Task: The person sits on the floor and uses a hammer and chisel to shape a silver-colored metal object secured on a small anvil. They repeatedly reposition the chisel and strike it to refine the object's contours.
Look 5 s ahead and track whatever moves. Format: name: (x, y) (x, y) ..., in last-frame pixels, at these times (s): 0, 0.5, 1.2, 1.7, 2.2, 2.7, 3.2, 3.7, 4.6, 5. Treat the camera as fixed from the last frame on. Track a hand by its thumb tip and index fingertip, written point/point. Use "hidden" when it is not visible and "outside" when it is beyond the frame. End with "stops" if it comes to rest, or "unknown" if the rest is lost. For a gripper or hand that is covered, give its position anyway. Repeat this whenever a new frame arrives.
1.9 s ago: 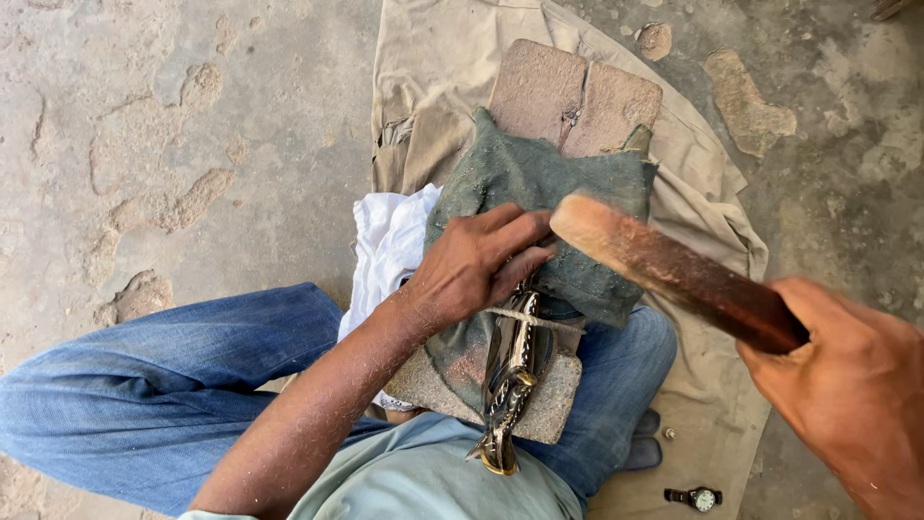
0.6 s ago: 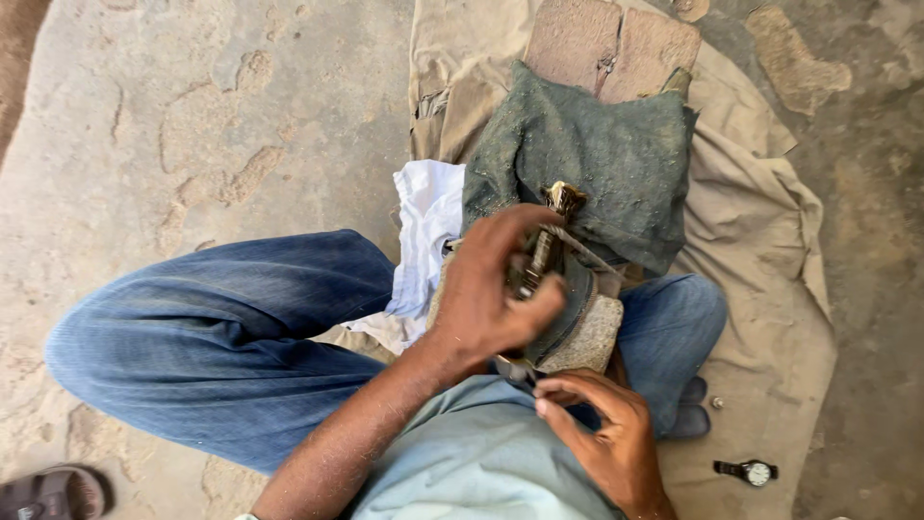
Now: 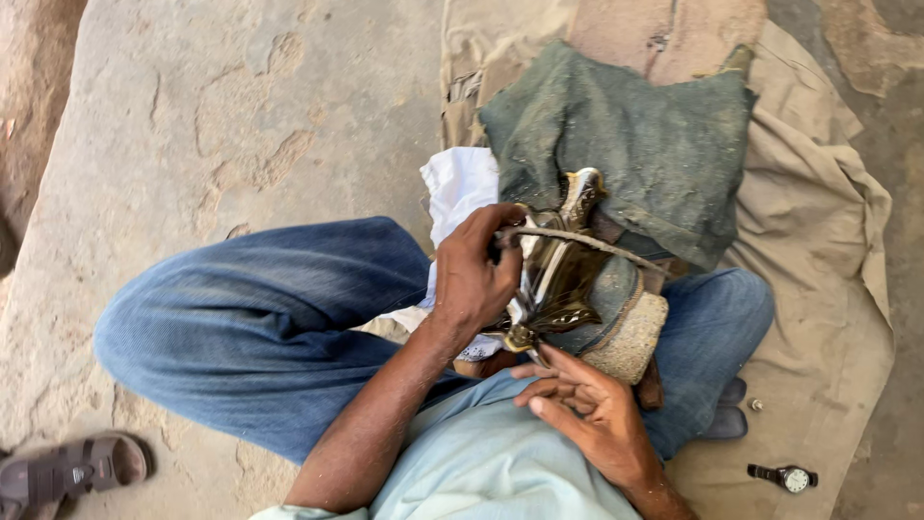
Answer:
wooden mallet stick: (650, 384) (650, 384) (650, 384) (650, 384) (650, 384) (650, 384) (650, 382) (680, 380) outside (866, 337)
small metal chisel: (502, 241) (508, 229) hidden hidden hidden hidden hidden (704, 225) (718, 238) (720, 264)
shiny ornate metal piece: (554, 270) (556, 261) (540, 257) (544, 257) (559, 264) (586, 219) (598, 194) stops
thin rope loop: (589, 241) (584, 223) (543, 276) (543, 291) (583, 309) (616, 266) (634, 288) stops
left hand: (509, 237)/(518, 209) (511, 238)/(509, 211) (494, 345)/(514, 272) (490, 340)/(516, 263) (513, 357)/(562, 324) (522, 314)/(575, 274) (525, 289)/(558, 264) (685, 255)/(728, 206) (686, 267)/(727, 224) (705, 260)/(744, 240)
right hand: (542, 403)/(544, 339) (620, 378)/(624, 351) (593, 259)/(616, 221) (575, 245)/(586, 212) (616, 260)/(624, 238) (672, 241)/(681, 202) (668, 312)/(670, 284) (701, 337)/(741, 305) (831, 361)/(860, 335) (811, 384)/(842, 359)

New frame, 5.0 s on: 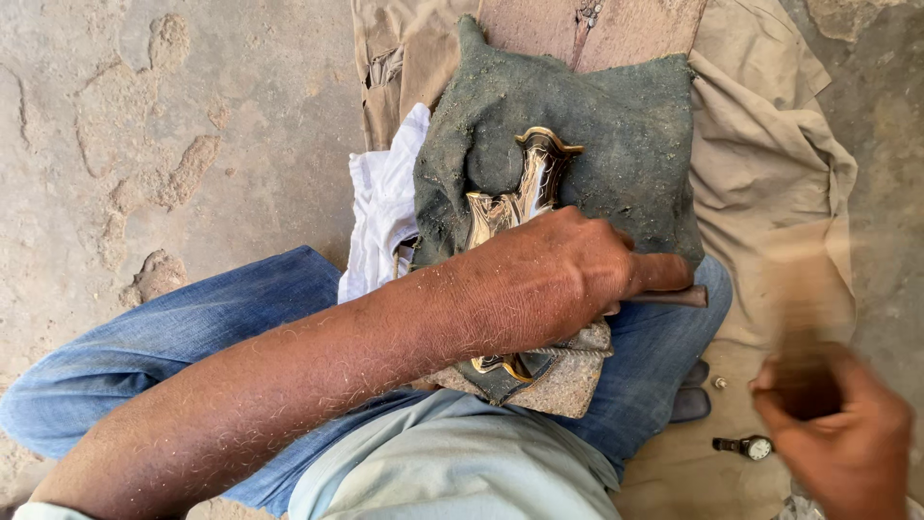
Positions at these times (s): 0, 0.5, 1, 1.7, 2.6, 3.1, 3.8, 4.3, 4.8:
wooden mallet stick: (806, 325) (746, 373) (758, 319) (741, 349) (760, 335) (807, 275) (894, 348) (871, 324) (769, 288)
small metal chisel: (657, 296) (668, 317) (657, 285) (653, 305) (647, 293) (629, 262) (628, 260) (628, 282) (618, 270)
left hand: (640, 294)/(682, 267) (654, 300)/(692, 306) (618, 272)/(691, 254) (620, 289)/(681, 286) (612, 277)/(679, 267) (598, 291)/(637, 241) (596, 286)/(638, 237) (603, 273)/(661, 257) (595, 302)/(632, 240)
right hand: (752, 382)/(783, 358) (669, 393)/(702, 383) (736, 382)/(767, 361) (696, 386)/(721, 374) (720, 385)/(745, 366) (767, 353)/(792, 323) (793, 356)/(840, 318) (731, 373)/(756, 349) (784, 370)/(803, 339)

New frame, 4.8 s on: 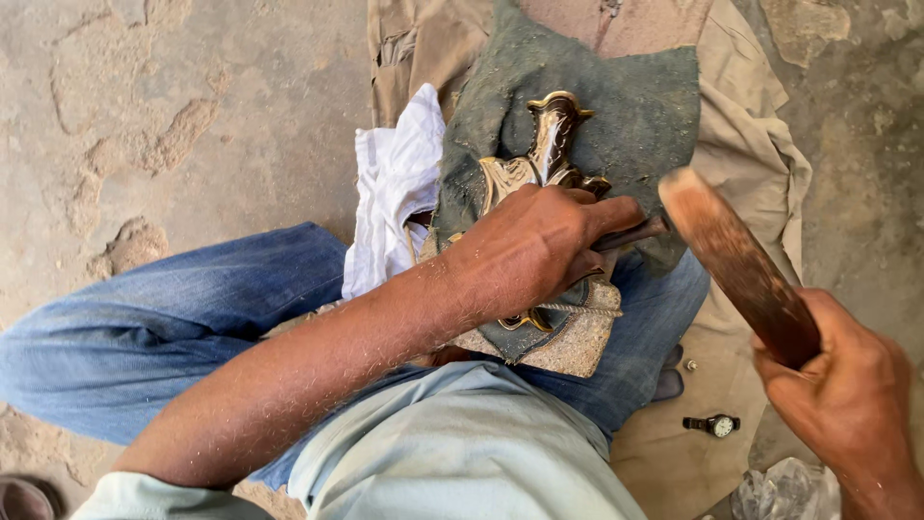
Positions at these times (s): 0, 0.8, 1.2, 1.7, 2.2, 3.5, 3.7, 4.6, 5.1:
wooden mallet stick: (742, 270) (861, 294) (826, 355) (750, 283) (771, 290) (754, 285) (846, 316) (878, 391) (758, 295)
small metal chisel: (625, 237) (616, 238) (622, 257) (612, 245) (614, 257) (595, 255) (607, 271) (586, 276) (512, 213)
left hand: (601, 268)/(640, 209) (596, 268)/(629, 217) (600, 250)/(646, 235) (594, 276)/(622, 225) (599, 269)/(643, 240) (582, 277)/(621, 230) (587, 287)/(634, 252) (544, 284)/(598, 257) (509, 234)/(519, 204)
right hand: (756, 340)/(774, 311) (756, 324)/(776, 287) (745, 343)/(767, 334) (746, 332)/(770, 314) (745, 341)/(768, 323) (759, 338)/(784, 315) (765, 348)/(788, 344) (787, 342)/(818, 344) (684, 340)/(705, 318)

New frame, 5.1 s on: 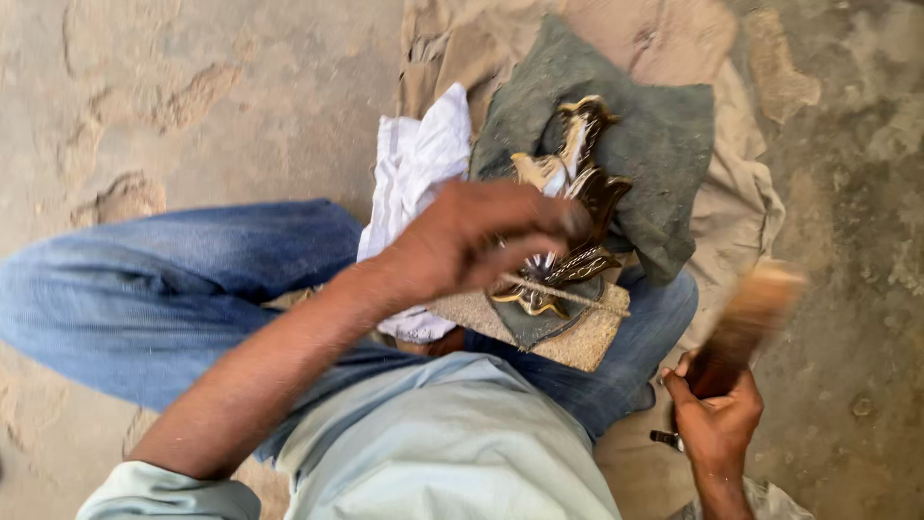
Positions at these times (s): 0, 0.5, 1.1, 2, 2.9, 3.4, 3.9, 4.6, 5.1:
wooden mallet stick: (739, 332) (674, 250) (774, 244) outside (730, 3) (648, 93) (698, 112) (766, 137) (634, 106)
small metal chisel: (566, 225) (470, 210) (493, 134) (461, 137) (478, 143) (506, 139) (492, 129) (487, 151) (493, 150)
shiny ornate metal piece: (570, 205) (546, 208) (552, 187) stops
left hand: (558, 244)/(576, 218) (478, 238)/(474, 193) (502, 174)/(492, 125) (486, 160)/(455, 152) (497, 168)/(475, 140) (513, 165)/(503, 125) (501, 162)/(485, 111) (505, 183)/(486, 145) (504, 183)/(485, 140)
right hand: (670, 366)/(691, 349) (588, 317)/(615, 270) (715, 274)/(753, 232) (695, 53)/(694, 5) (684, 94)/(697, 95) (663, 113)/(667, 83) unknown

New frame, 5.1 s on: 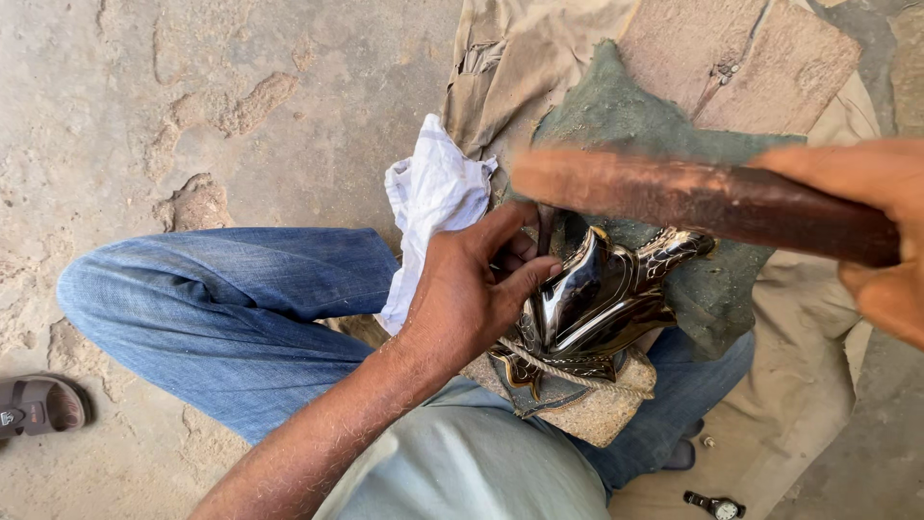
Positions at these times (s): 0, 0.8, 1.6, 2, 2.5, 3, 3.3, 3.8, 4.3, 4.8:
wooden mallet stick: (715, 202) hidden (835, 405) (747, 436) (641, 473) stops
small metal chisel: (544, 235) (538, 224) (495, 246) (625, 485) (658, 324) (645, 311) (671, 324) (647, 315) stops
left hand: (552, 273)/(538, 222) (546, 263)/(537, 213) (520, 276)/(509, 243) (570, 480)/(612, 402) (428, 332)/(412, 298) (451, 278)/(444, 255) stops
right hand: (804, 205)/(792, 121) (816, 231)/(824, 191) (776, 410)/(803, 390) (618, 483)/(636, 449) (663, 326)/(673, 297) (631, 312)/(646, 295) (627, 327)/(640, 312) (613, 320)/(635, 297) (609, 308)/(613, 301) (609, 306)/(609, 300)

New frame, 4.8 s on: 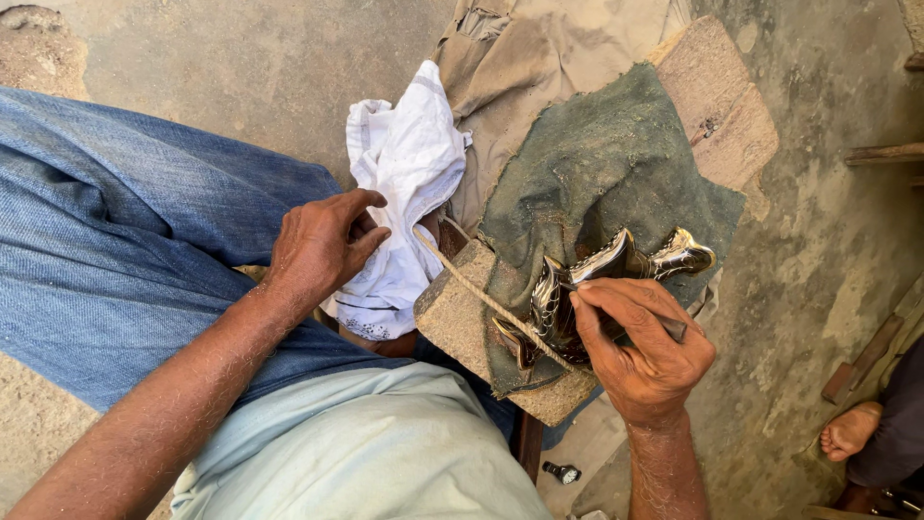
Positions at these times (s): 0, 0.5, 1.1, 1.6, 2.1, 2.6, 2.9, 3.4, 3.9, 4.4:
wooden mallet stick: (527, 445) (527, 445) (532, 431) (735, 437) (705, 237) (728, 257) (768, 452) (644, 399) (768, 421) (675, 401)
small metal chisel: (624, 308) (593, 279) (551, 240) (585, 219) (601, 216) (615, 217) (633, 263) (628, 310) (632, 270) (630, 284)
left hand: (384, 238)/(381, 206) (403, 240)/(403, 210) (549, 285)/(558, 243) (578, 263)/(591, 196) (586, 256)/(605, 190) (602, 257)/(635, 190) (609, 290)/(667, 251) (597, 319)/(660, 300) (607, 302)/(644, 261) (626, 303)/(670, 274)
right hand: (578, 294)/(588, 287) (572, 335)/(583, 332) (523, 415)/(563, 379) (686, 443)/(762, 402) (746, 317)/(758, 294) (730, 340)/(760, 305) (774, 413)/(805, 373) (621, 461)/(653, 445) (677, 437)/(708, 429) (629, 439)/(661, 430)

